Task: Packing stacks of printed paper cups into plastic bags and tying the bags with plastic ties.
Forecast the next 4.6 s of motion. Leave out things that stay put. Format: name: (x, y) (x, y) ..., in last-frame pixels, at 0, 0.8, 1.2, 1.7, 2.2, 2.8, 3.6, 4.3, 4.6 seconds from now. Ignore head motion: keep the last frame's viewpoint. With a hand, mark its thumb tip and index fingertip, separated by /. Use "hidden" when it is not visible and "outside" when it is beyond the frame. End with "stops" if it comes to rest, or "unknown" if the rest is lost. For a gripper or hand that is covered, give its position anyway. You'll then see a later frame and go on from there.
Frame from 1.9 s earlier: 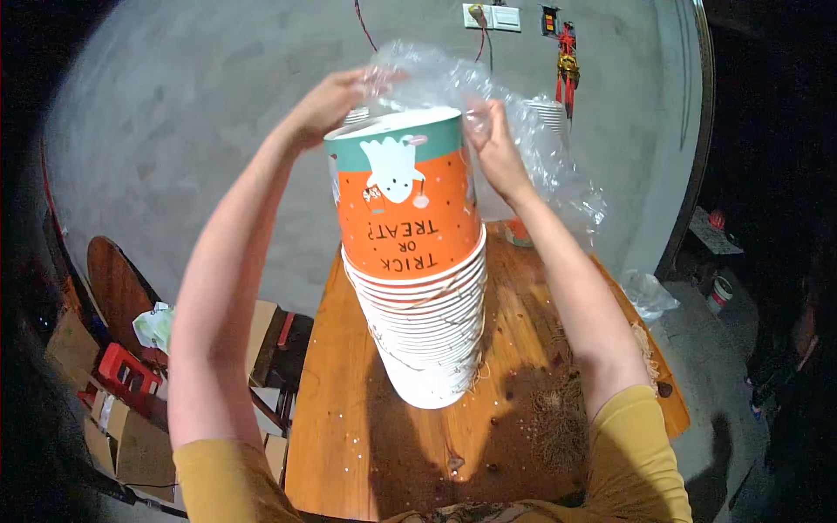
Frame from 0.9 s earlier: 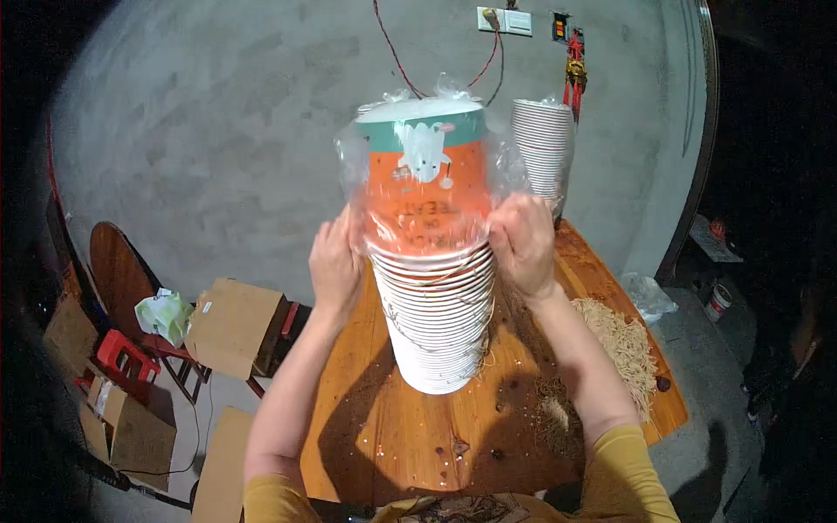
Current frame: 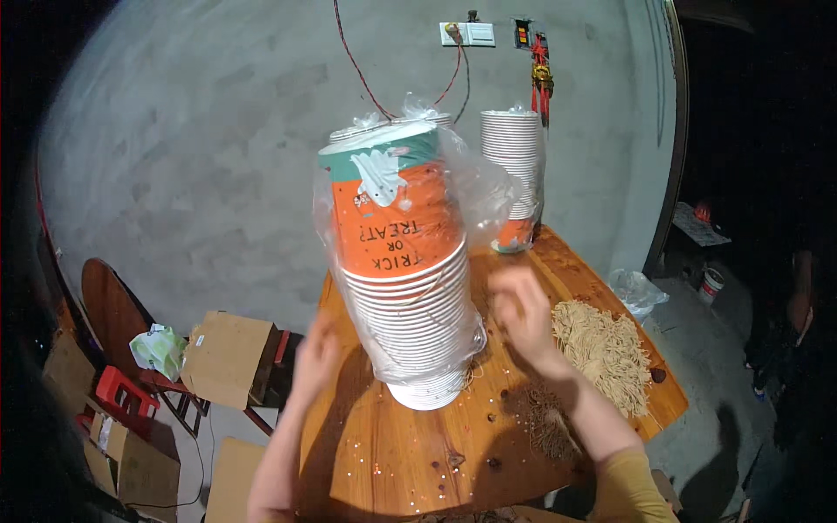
stack of printed paper cups with twine handles: (404, 272) (404, 272) (404, 272) (412, 274) (413, 277) (426, 319) (425, 343) (435, 356) (435, 356)
clear plastic bag: (425, 235) (420, 244) (430, 241) (411, 249) (412, 259) (425, 312) (425, 333) (438, 354) (451, 348)
left hand: (337, 336)/(329, 310) (357, 272)/(333, 231) (371, 366)/(352, 332) (356, 293)/(355, 262) (392, 344)/(367, 296) (392, 313)/(387, 312) (373, 357)/(379, 346) (419, 421)/(399, 394) (422, 434)/(416, 433)
right hand: (490, 300)/(493, 280) (484, 262)/(486, 215) (473, 333)/(482, 299) (471, 247)/(466, 214) (475, 308)/(474, 283) (463, 301)/(465, 284) (473, 333)/(453, 338) (470, 439)/(464, 422) (426, 387)/(433, 369)

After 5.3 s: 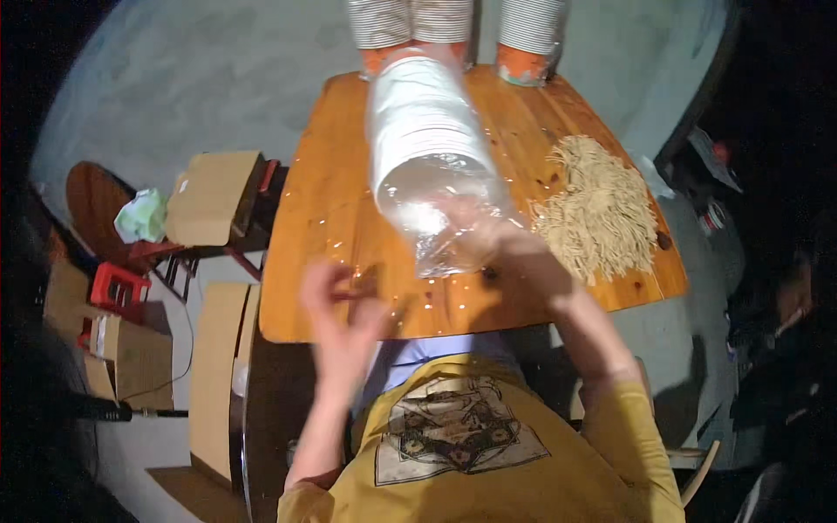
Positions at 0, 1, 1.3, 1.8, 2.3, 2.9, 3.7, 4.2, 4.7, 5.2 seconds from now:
clear plastic bag: (434, 170) (453, 218) (451, 238) (449, 259) (455, 223) (444, 212) (446, 206) (446, 185) stops
left hand: (380, 303)/(336, 267) (363, 333)/(374, 318) (400, 414)/(415, 395) (390, 439)/(395, 430) (474, 298)/(446, 241) (456, 318)/(457, 275) (457, 243)/(491, 262) (481, 262)/(484, 260) (467, 308)/(463, 286) (468, 239)/(481, 254)
right hand: (461, 241)/(447, 219) (540, 297)/(532, 303) (504, 387)/(504, 378) (528, 419)/(529, 404) (480, 297)/(484, 248) (489, 363)/(482, 335) (465, 367)/(454, 365) (566, 298)/(550, 292) (463, 253)/(447, 272) (488, 313)/(474, 323)

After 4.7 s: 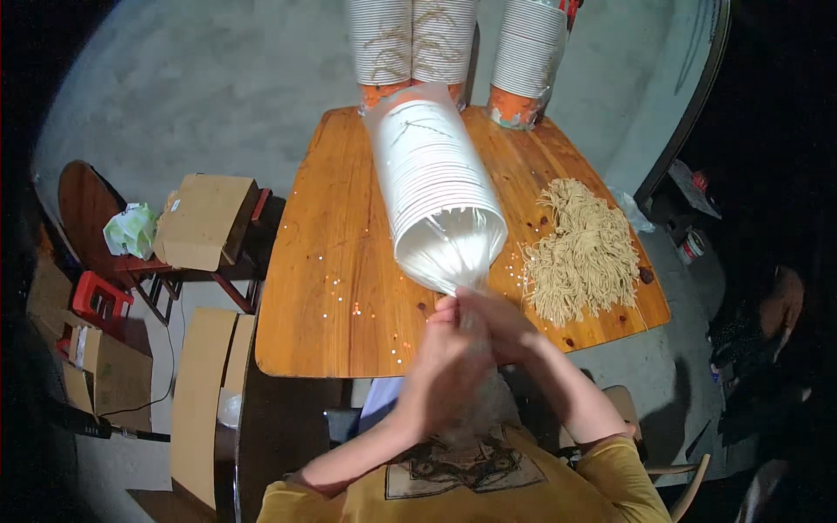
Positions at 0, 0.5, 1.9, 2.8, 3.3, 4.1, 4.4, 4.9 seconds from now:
clear plastic bag: (445, 222) (445, 229) (416, 173) (428, 213) (430, 213) (438, 210) (436, 213) (441, 217)
left hand: (463, 344)/(459, 322) (464, 277)/(477, 291) (415, 325)/(433, 294) (421, 309)/(428, 293) (408, 316)/(423, 295) (420, 283)/(437, 293) (395, 263)/(428, 297) (387, 262)/(443, 288)
right hand: (459, 290)/(442, 309) (483, 348)/(471, 358) (409, 282)/(382, 277) (464, 269)/(464, 264) (460, 272)/(473, 272) (474, 280)/(473, 291) (464, 307)/(455, 321) (446, 326)/(446, 315)

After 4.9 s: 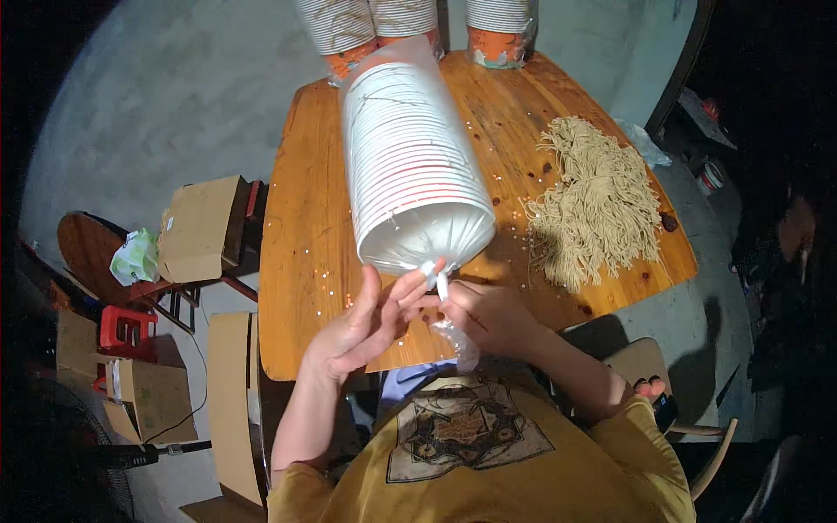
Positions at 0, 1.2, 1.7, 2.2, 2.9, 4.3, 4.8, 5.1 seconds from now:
stack of printed paper cups with twine handles: (413, 160) (413, 160) (413, 160) (413, 160) (413, 160) (390, 8) (400, 13) (359, 17)
clear plastic bag: (420, 190) (441, 197) (426, 199) (410, 197) (412, 215) outside (399, 1) (359, 3)
left hand: (359, 259)/(435, 267) (395, 275)/(459, 257) (417, 269)/(439, 271) (435, 285)/(420, 282) (442, 319)/(418, 316) unknown
right hand: (444, 310)/(445, 295) (449, 280)/(466, 270) (458, 273)/(468, 265) (464, 261)/(471, 245) (434, 283)/(421, 278) (409, 138)/(495, 58) outside (401, 88)/(419, 56)

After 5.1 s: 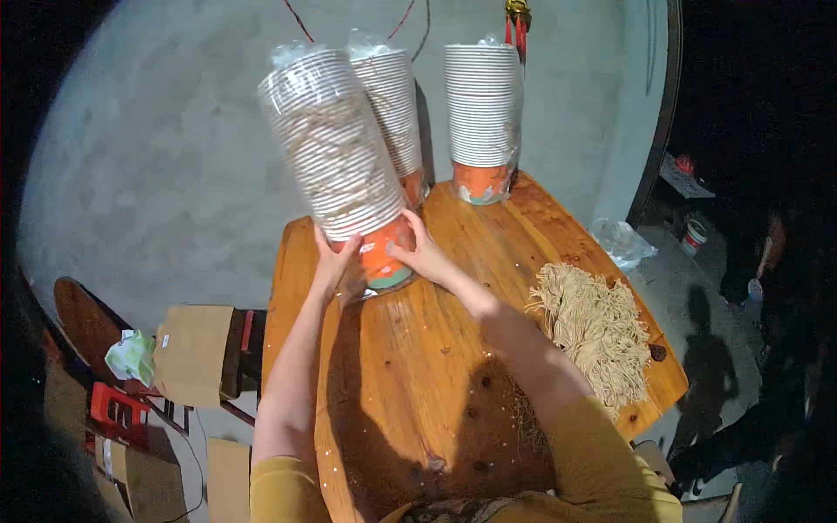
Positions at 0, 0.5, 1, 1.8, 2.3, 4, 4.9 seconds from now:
stack of printed paper cups with twine handles: (340, 163) (390, 157) (455, 134) (443, 138) (451, 168) stops
clear plastic bag: (337, 157) (390, 150) (454, 128) (443, 138) (451, 168) stops
stack of printed paper cups without handles: hidden hidden hidden hidden outside hidden (411, 357)
clear plastic bag: hidden hidden hidden hidden outside hidden (423, 387)
left hand: (357, 235)/(321, 217) (400, 246)/(350, 212) (438, 229)/(424, 198) (322, 492)/(318, 479) outside unknown
right hand: (386, 250)/(402, 209) (406, 250)/(442, 215) (437, 228)/(458, 207) (424, 273)/(418, 251) (404, 439)/(389, 417) outside/(345, 519) (486, 313)/(475, 308)

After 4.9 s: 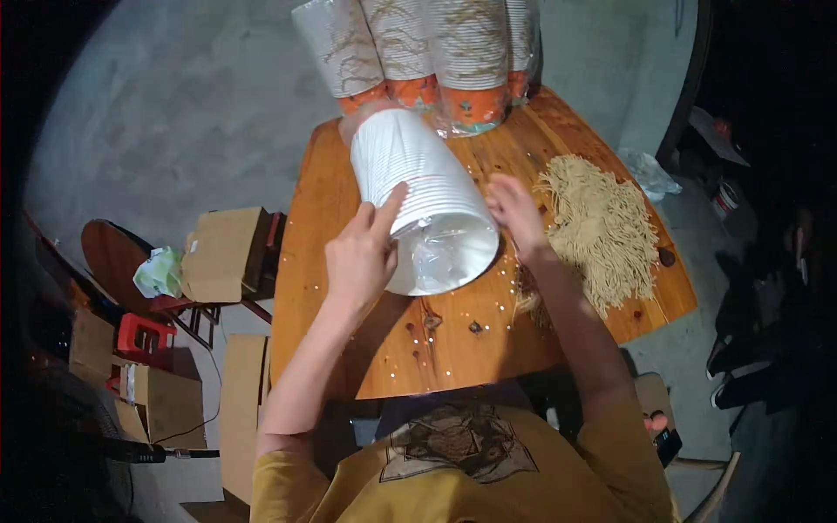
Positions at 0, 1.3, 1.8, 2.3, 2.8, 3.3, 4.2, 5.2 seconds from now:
stack of printed paper cups without handles: (416, 196) (412, 204) (412, 204) (412, 204) (412, 204) (412, 204) (412, 204) (398, 181)
clear plastic bag: (426, 229) (437, 260) (432, 269) (449, 294) (446, 326) (453, 302) (464, 302) (436, 239)
left hand: (383, 241)/(402, 189) (430, 287)/(415, 287) (435, 303)/(441, 293) (424, 354)/(430, 347) (387, 458)/(405, 430) (461, 432)/(476, 393) (271, 345)/(269, 323) (355, 177)/(367, 175)
right hand: (495, 183)/(486, 182) (440, 364)/(454, 348) (480, 284)/(473, 290) (517, 253)/(507, 261) (518, 251)/(512, 265) (507, 327)/(506, 316) (566, 242)/(554, 233) (434, 151)/(434, 142)

